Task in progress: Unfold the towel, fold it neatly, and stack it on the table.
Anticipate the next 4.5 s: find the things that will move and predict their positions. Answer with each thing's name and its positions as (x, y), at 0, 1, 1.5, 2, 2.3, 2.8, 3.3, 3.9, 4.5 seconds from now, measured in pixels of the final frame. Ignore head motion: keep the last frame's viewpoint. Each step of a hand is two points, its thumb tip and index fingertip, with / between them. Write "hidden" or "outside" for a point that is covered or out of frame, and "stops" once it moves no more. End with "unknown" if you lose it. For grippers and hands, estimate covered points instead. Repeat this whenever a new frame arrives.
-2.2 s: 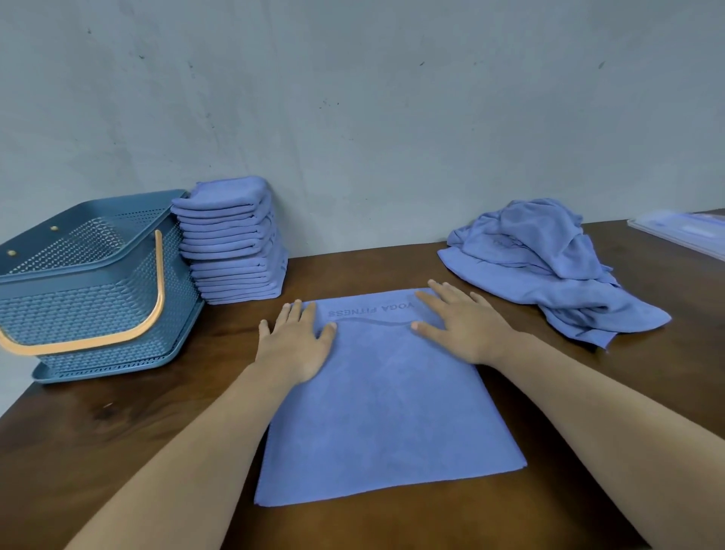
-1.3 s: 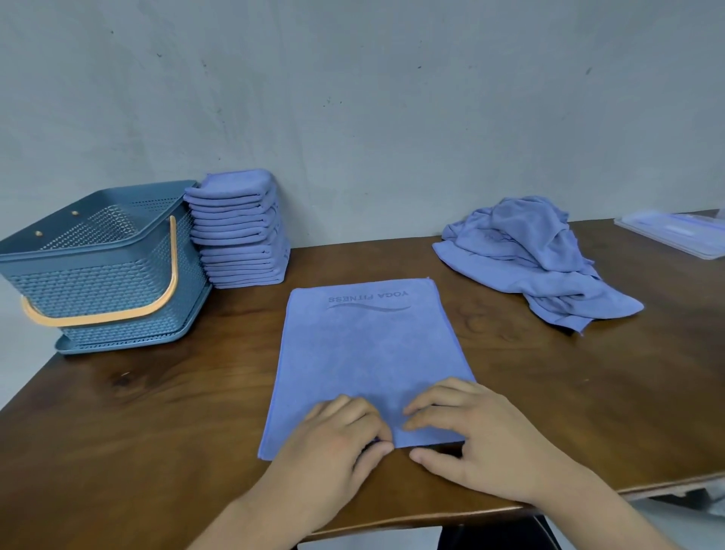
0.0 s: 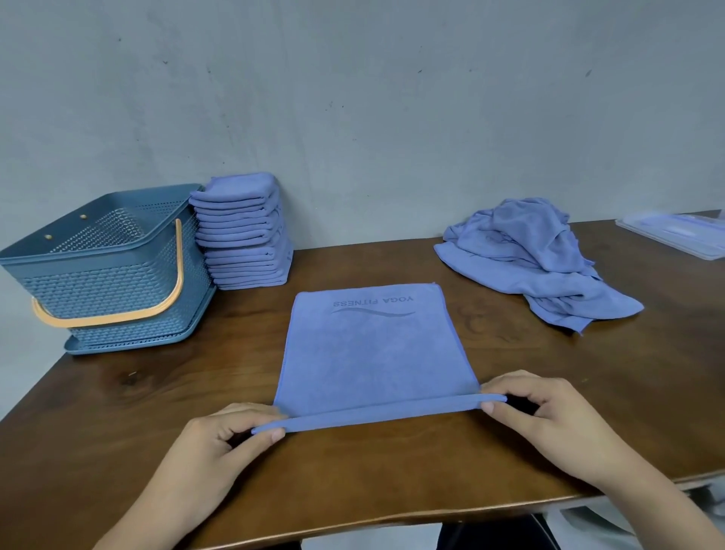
blue microfiber towel: (376, 359) (372, 317) (371, 318) (370, 320) (368, 319) (370, 317) (370, 317) (393, 337) (395, 333)
left hand: (282, 439)/(296, 428) (311, 303)/(317, 292) (307, 298)/(314, 282) (313, 308)/(313, 284) (314, 299)/(310, 279) (359, 329)/(357, 296) (360, 316)/(353, 302) (389, 336)/(384, 295) (388, 326)/(383, 292)
right hand: (484, 403)/(474, 399) (433, 299)/(424, 293) (435, 294)/(425, 278) (422, 303)/(420, 286) (420, 301)/(426, 280) (377, 329)/(383, 291) (388, 308)/(394, 289) (430, 308)/(435, 304) (439, 285)/(445, 270)

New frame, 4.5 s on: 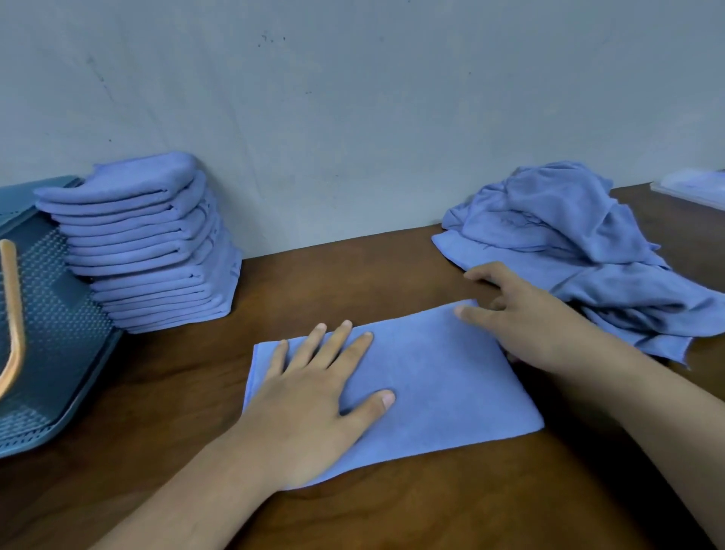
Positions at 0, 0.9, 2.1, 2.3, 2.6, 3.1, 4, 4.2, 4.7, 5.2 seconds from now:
blue microfiber towel: (399, 386) (387, 374) (392, 369) (383, 368) (348, 391) (334, 395) stops
left hand: (389, 388)/(374, 324) (384, 380)/(360, 317) (312, 402)/(296, 337) (309, 398)/(293, 338) (260, 369)/(259, 321) (266, 379)/(259, 325) (249, 359)/(265, 359) (300, 385)/(311, 341) (298, 386)/(279, 340) (295, 370)/(255, 329)
right hand: (457, 306)/(463, 279) (440, 336)/(432, 291) (461, 314)/(438, 279) (423, 294)/(395, 252) (328, 359)/(305, 306) (292, 372)/(277, 314) (316, 435)/(303, 343) (315, 446)/(303, 341) (369, 318)/(371, 318) (357, 332)/(367, 344)

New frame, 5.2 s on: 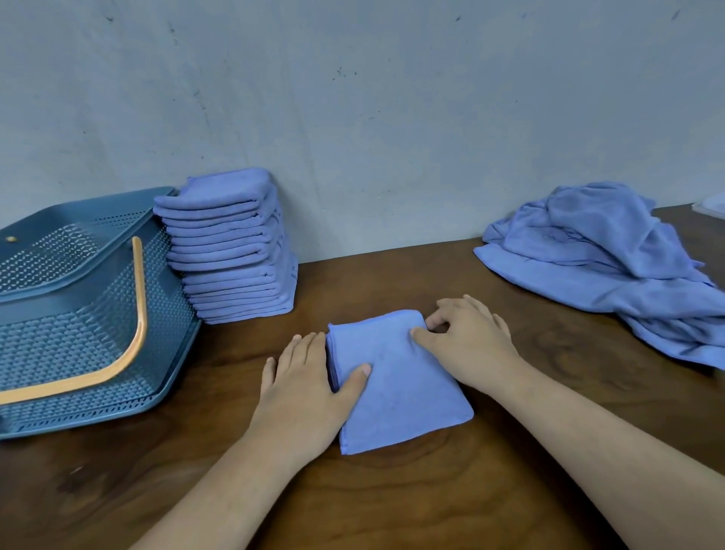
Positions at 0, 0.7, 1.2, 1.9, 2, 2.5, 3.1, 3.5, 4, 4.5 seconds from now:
blue microfiber towel: (397, 381) (380, 361) (362, 359) (377, 365) (365, 357) (277, 276) (177, 117) (208, 172) (192, 183) (210, 181)
left hand: (363, 358)/(322, 322) (337, 320)/(347, 309) (310, 324)/(315, 316) (304, 316)/(336, 327) (288, 314)/(322, 320) (206, 303)/(226, 316) (211, 308)/(237, 334) (215, 308)/(245, 332) (221, 306)/(250, 324) (243, 305)/(267, 326)
right hand: (413, 329)/(423, 341) (409, 302)/(394, 290) (397, 312)/(389, 296) (389, 288)/(404, 317) (370, 297)/(375, 317) (246, 235)/(251, 213) (184, 99)/(200, 114) (235, 167)/(224, 169) (150, 170)/(171, 159) (215, 184)/(226, 170)

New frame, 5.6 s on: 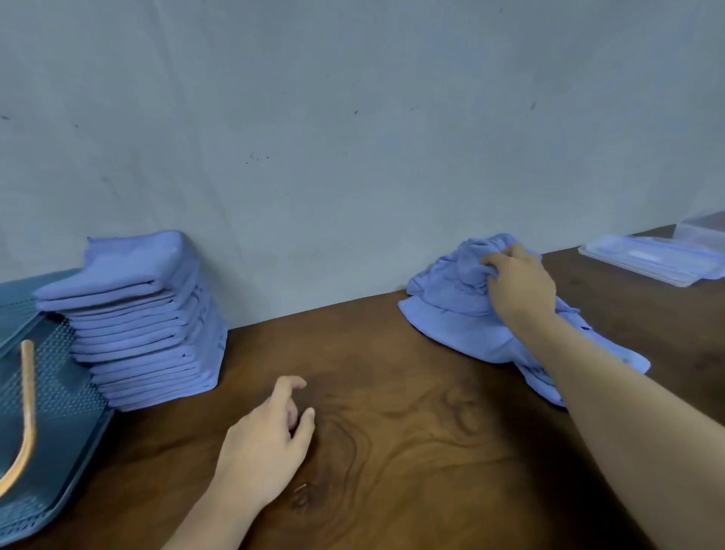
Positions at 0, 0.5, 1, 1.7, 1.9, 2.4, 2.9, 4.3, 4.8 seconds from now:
blue microfiber towel: (485, 263) (368, 383) (336, 462) (334, 483) (338, 485) (334, 484) (305, 469) (307, 436) (318, 432)
left hand: (310, 406)/(306, 385) (298, 397)/(304, 372) (288, 392)/(304, 411) (286, 390)/(282, 411) (294, 403)/(292, 392) (332, 422)/(331, 402) (231, 375)/(217, 355) (304, 405)/(285, 373) (258, 387)/(243, 375)
right hand: (502, 274)/(492, 267) (375, 373)/(365, 348) (347, 424)/(339, 436) (351, 407)/(340, 406) (366, 393)/(357, 384) (339, 394)/(338, 404) (391, 353)/(394, 337) (339, 482)/(334, 467) (385, 402)/(378, 403)

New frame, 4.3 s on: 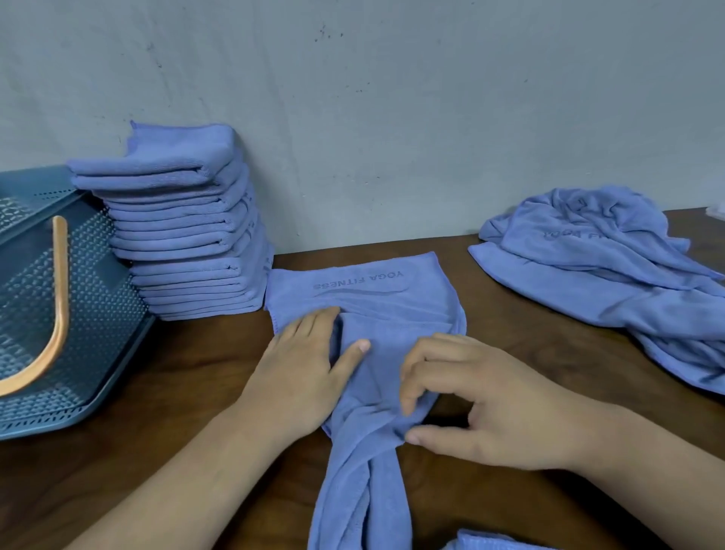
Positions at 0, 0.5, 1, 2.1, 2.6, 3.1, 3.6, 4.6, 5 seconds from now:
blue microfiber towel: (368, 374) (375, 371) (385, 379) (397, 378) (400, 374) (375, 360) (380, 354) (400, 403) (401, 402)
left hand: (364, 339)/(341, 303) (311, 312)/(292, 299) (359, 344)/(353, 306) (401, 414)/(389, 400) (366, 405)/(352, 395) (429, 487)/(412, 445) (355, 388)/(347, 392) (382, 503)/(388, 510) (411, 419)/(408, 422)
right hand: (409, 432)/(405, 414) (463, 350)/(454, 350) (455, 386)/(438, 387) (472, 300)/(459, 306) (494, 329)/(485, 311) (480, 431)/(493, 395) (485, 293)/(498, 293) (478, 357)/(519, 374) (446, 381)/(512, 388)

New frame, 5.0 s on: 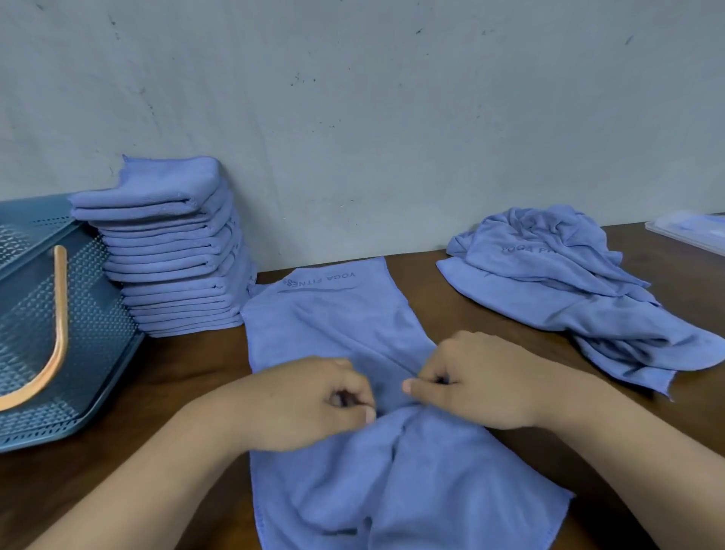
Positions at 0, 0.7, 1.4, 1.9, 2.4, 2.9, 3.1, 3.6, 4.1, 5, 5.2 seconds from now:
blue microfiber towel: (379, 408) (377, 413) (375, 399) (379, 406) (379, 406) (369, 394) (371, 398) (378, 415) (381, 422) (373, 387) (364, 380)
left hand: (376, 416)/(374, 419) (336, 346)/(329, 323) (330, 282)/(306, 264) (297, 294)/(305, 303) (273, 427)/(288, 439) outside outside outside outside (232, 308)/(235, 364) (260, 270)/(263, 291)
right hand: (406, 382)/(462, 386) (406, 352)/(398, 320) (386, 281)/(396, 257) (424, 280)/(415, 280) (514, 402)/(501, 392) outside outside outside outside/(579, 514) (477, 266)/(467, 269) (437, 240)/(431, 235)

